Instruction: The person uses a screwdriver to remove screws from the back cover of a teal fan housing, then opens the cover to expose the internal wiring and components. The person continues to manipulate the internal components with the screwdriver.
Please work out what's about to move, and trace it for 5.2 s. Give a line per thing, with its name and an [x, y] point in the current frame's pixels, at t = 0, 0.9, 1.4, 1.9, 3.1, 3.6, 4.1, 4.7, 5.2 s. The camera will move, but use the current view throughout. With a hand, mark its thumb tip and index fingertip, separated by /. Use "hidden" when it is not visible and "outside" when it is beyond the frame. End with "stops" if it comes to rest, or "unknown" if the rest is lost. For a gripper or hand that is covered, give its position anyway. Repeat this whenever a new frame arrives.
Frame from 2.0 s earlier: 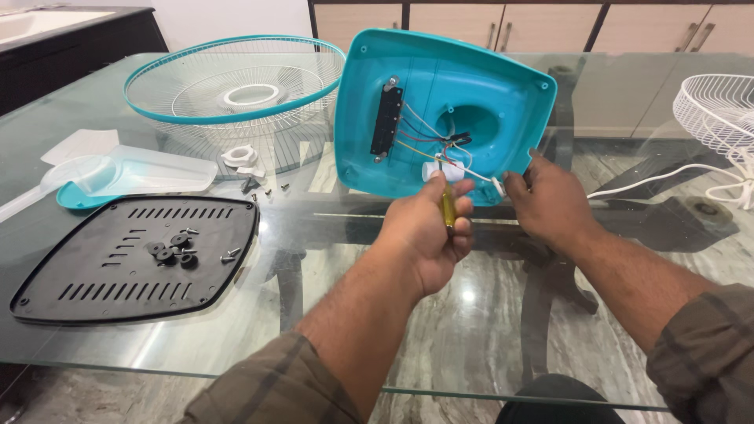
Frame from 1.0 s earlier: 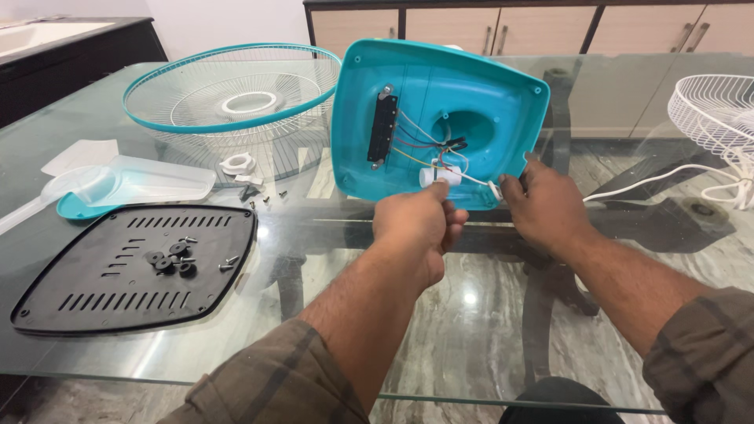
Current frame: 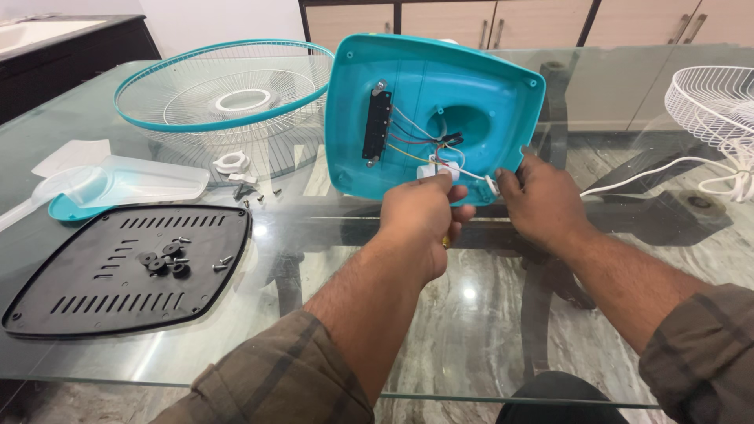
yellow-handled screwdriver: [443, 212] [440, 238] [446, 218] [443, 230] [482, 279] [494, 273] [460, 279] [437, 274] [435, 272]
white cylindrical capacitor: [438, 172] [438, 173] [440, 174] [440, 176] [453, 189] [455, 186] [442, 190] stops
left hand: [448, 174]/[454, 178] [443, 200]/[440, 179] [421, 164]/[438, 164] [425, 171]/[436, 176] [473, 193]/[486, 198] [478, 188]/[485, 197] [460, 203]/[461, 207] [460, 215]/[456, 223] [438, 211]/[446, 219]
right hand: [499, 174]/[504, 172] [500, 174]/[506, 165] [496, 175]/[504, 170] [496, 173]/[514, 160] [476, 209]/[469, 174] [479, 206]/[470, 173] [471, 206]/[468, 191] [471, 228]/[458, 207] [527, 220]/[539, 216]

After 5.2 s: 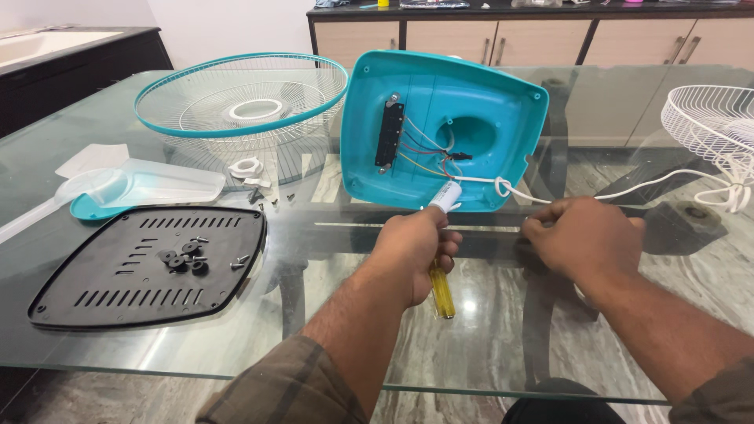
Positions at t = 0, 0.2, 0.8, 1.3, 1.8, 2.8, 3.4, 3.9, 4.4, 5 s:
yellow-handled screwdriver: [437, 276] [438, 276] [433, 258] [446, 241] [410, 229] [387, 217] [387, 218] [384, 214] stops
white cylindrical capacitor: [445, 198] [444, 198] [438, 200] [425, 201] stops
left hand: [441, 217]/[448, 224] [441, 218]/[448, 223] [399, 199]/[433, 195] [410, 198]/[393, 188] [412, 256]/[383, 205] [409, 264]/[393, 209] [408, 264]/[392, 207] [402, 250]/[390, 195] [404, 247]/[387, 192] [394, 241]/[392, 199]
right hand: [527, 227]/[538, 224] [527, 230]/[540, 223] [462, 241]/[478, 257] [445, 246]/[437, 256] [413, 227]/[403, 246] [398, 213]/[378, 231] [398, 212]/[380, 231] [398, 205]/[379, 223] [398, 203]/[373, 211] [393, 201]/[383, 214]

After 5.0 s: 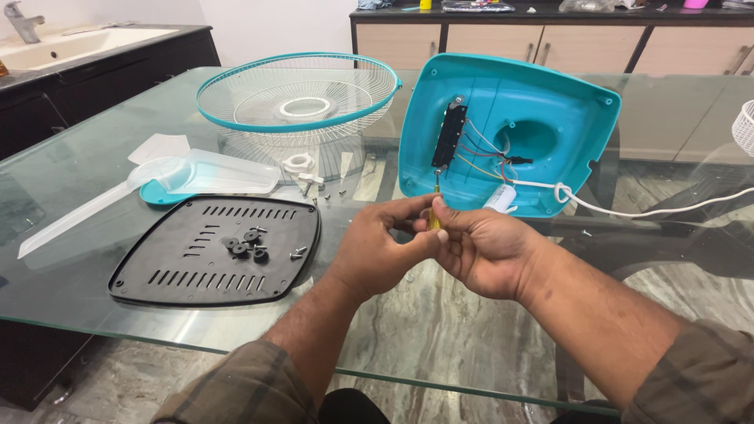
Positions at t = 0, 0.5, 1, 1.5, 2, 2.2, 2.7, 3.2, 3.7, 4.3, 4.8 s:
yellow-handled screwdriver: [436, 210] [435, 211] [433, 215] [452, 208] [465, 215] [471, 219] [470, 210] [464, 208] stops
teal fan base housing: [507, 135] [507, 135] [507, 135] [507, 133] [521, 134] stops
left hand: [443, 240]/[441, 198] [442, 244]/[434, 189] [410, 201]/[388, 169] [425, 209]/[430, 164] [463, 235]/[404, 160] [468, 244]/[404, 160] [478, 251]/[409, 157] [468, 233]/[409, 154] [467, 254]/[414, 157] [462, 238]/[418, 155] [466, 246]/[411, 160]
right hand: [440, 200]/[429, 213] [445, 204]/[419, 211] [432, 207]/[417, 217] [452, 205]/[436, 209] [461, 192]/[451, 213] [465, 193]/[458, 212] [466, 182]/[454, 195] [453, 184]/[454, 203] [469, 193]/[450, 204] [476, 197]/[450, 203] [464, 194]/[458, 211]

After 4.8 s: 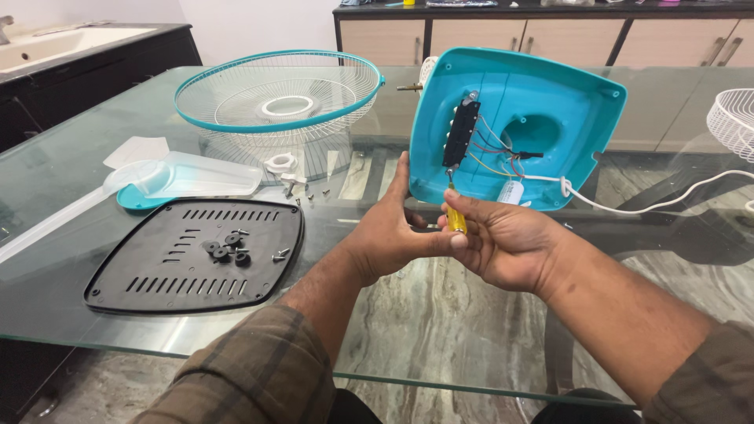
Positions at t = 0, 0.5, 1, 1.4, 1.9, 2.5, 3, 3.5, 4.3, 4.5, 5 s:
yellow-handled screwdriver: [454, 205] [454, 197] [458, 210] [455, 204] [463, 212] stops
left hand: [458, 245]/[400, 157] [459, 232]/[403, 154] [469, 252]/[400, 155] [465, 246]/[400, 156] [476, 252]/[399, 155] [468, 249]/[399, 161] [472, 253]/[399, 160] [474, 258]/[400, 159] [475, 260]/[398, 163] [473, 256]/[397, 162] [471, 255]/[397, 161]
right hand: [456, 192]/[449, 209] [469, 186]/[439, 200] [449, 196]/[450, 207] [464, 187]/[437, 205] [445, 198]/[445, 206] [470, 199]/[450, 211] [476, 201]/[451, 212] [474, 202]/[452, 214] [469, 200]/[446, 216] stops

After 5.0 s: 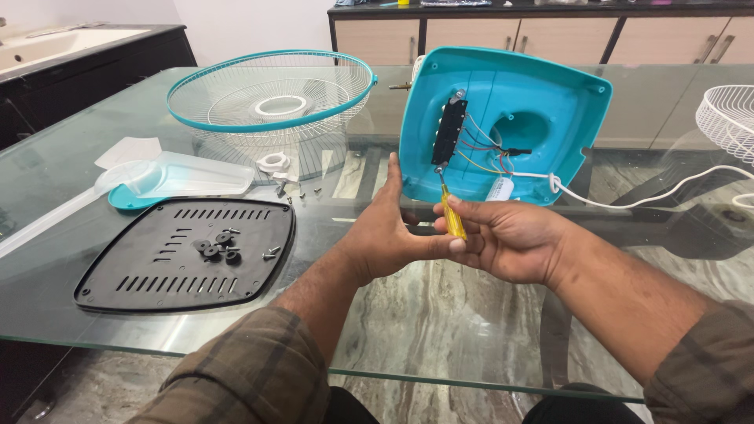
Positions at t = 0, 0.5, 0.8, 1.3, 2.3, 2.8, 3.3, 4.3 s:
left hand: [458, 249]/[388, 158] [461, 253]/[386, 158] [461, 248]/[385, 160] [462, 250]/[383, 161] [465, 255]/[385, 158] [467, 257]/[386, 162] stops

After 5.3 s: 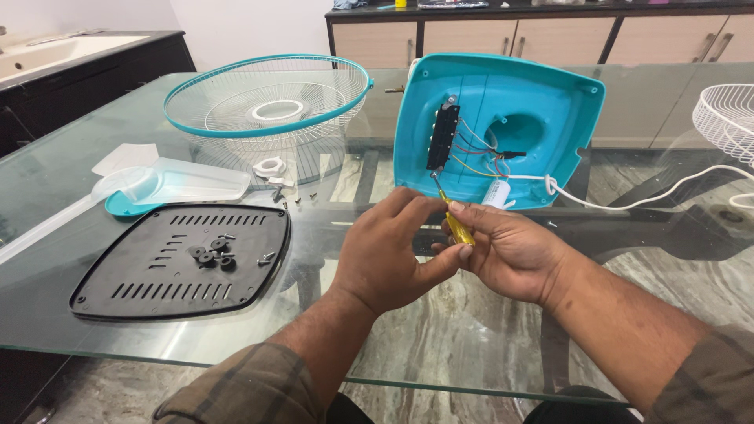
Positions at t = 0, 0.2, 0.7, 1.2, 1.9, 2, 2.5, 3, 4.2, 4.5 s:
yellow-handled screwdriver: [451, 214] [451, 213] [451, 213] [459, 220] [474, 227] [474, 224] [489, 219] [567, 197] [579, 220] [598, 211]
left hand: [467, 251]/[445, 207] [465, 253]/[443, 208] [418, 175]/[426, 192] [435, 174]/[441, 184] [430, 191]/[432, 198] [448, 203]/[446, 211] [455, 201]/[463, 221] [467, 211]/[463, 232] stops
right hand: [460, 202]/[436, 205] [459, 206]/[438, 209] [455, 205]/[445, 208] [460, 215]/[447, 217] [467, 203]/[457, 211] [468, 200]/[455, 208] [467, 204]/[459, 206] [544, 207]/[549, 202] [553, 230]/[559, 221] [584, 222]/[586, 218]

